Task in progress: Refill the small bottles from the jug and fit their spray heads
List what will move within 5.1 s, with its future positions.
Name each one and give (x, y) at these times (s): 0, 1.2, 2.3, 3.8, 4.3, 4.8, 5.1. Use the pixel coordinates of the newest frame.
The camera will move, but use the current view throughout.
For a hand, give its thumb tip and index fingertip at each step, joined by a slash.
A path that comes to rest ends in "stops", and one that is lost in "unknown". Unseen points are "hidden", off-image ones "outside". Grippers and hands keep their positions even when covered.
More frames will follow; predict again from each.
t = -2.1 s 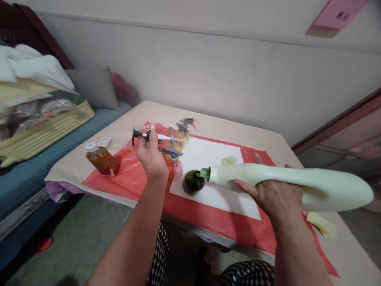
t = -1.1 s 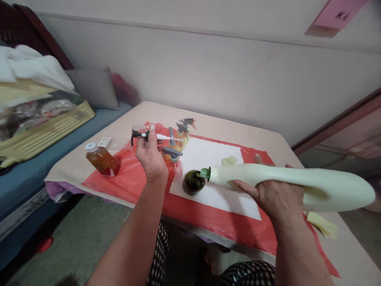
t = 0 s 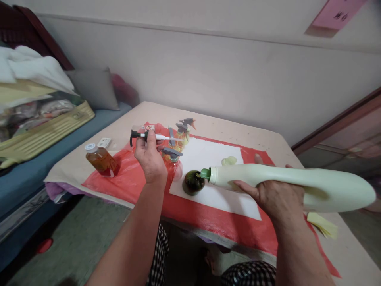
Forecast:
large pale green detergent jug: (286, 184) (287, 184) (287, 184) hidden (235, 154) stops
black pump head with tube: (143, 136) (144, 135) (144, 136) (145, 136) (148, 136) (157, 134) (184, 143)
left hand: (150, 130)/(152, 133) (151, 130)/(153, 133) (151, 130)/(153, 132) (154, 131)/(156, 135) (158, 131)/(159, 134) (169, 132)/(168, 135) (194, 146)/(190, 148)

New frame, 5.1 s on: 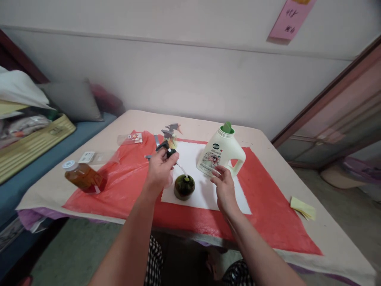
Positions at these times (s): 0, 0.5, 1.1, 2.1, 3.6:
dark green round bottle: (184, 187) (186, 185) (207, 179) (209, 182) (211, 181)
black pump head with tube: (168, 151) (185, 166) (190, 151) (197, 149) (200, 148)
left hand: (178, 153)/(175, 155) (191, 175)/(188, 177) (194, 156)/(196, 154) (192, 149)/(193, 151) (195, 150)/(196, 153)
right hand: (214, 177)/(218, 167) (182, 198)/(189, 174) (202, 185)/(204, 167) (205, 183)/(201, 169) (206, 184)/(202, 168)

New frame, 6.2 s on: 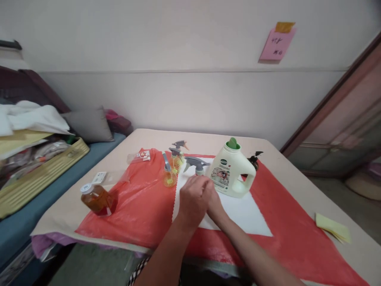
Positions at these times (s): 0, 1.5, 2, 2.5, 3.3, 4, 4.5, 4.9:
large pale green detergent jug: (231, 170) (231, 170) (230, 168) (257, 181) (276, 187) (279, 185) (280, 183) (281, 182)
grey trigger spray head: (196, 164) (165, 161) (172, 160) stops
left hand: (209, 182)/(213, 181) (175, 168)/(176, 161) (181, 169)/(182, 164) (185, 170)/(183, 167) (183, 167)/(184, 165) (180, 163)/(179, 165) stops
right hand: (191, 188)/(197, 175) (214, 189)/(217, 185) (246, 163)/(235, 161) (286, 169)/(267, 160) (250, 179)/(265, 166) (243, 181)/(260, 161) stops

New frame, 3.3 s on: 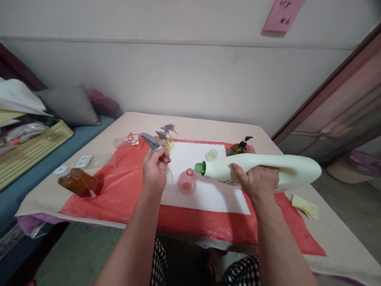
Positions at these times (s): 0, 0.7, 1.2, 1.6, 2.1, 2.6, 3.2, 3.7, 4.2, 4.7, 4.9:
large pale green detergent jug: (257, 170) (260, 167) (261, 165) (261, 165) (262, 164) stops
right hand: (233, 162)/(251, 149) (225, 164)/(246, 144) stops

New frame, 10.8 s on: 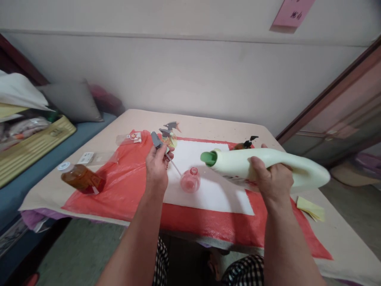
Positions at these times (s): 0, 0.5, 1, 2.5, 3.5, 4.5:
large pale green detergent jug: (265, 167) (229, 150) (221, 153) (226, 154) stops
clear pink bottle: (190, 181) (190, 181) (190, 181) (192, 176) (189, 174) (188, 172)
grey trigger spray head: (157, 141) (161, 141) (179, 141) (174, 139) (170, 139) (167, 141)
left hand: (166, 143)/(167, 145) (171, 144)/(172, 145) (189, 147)/(189, 147) (179, 144)/(181, 144) (176, 144)/(179, 143) (172, 143)/(175, 144)
right hand: (254, 156)/(257, 154) (256, 153)/(243, 144) (233, 162)/(230, 158) (213, 166)/(197, 165) (209, 166)/(190, 175) (202, 173)/(191, 172)

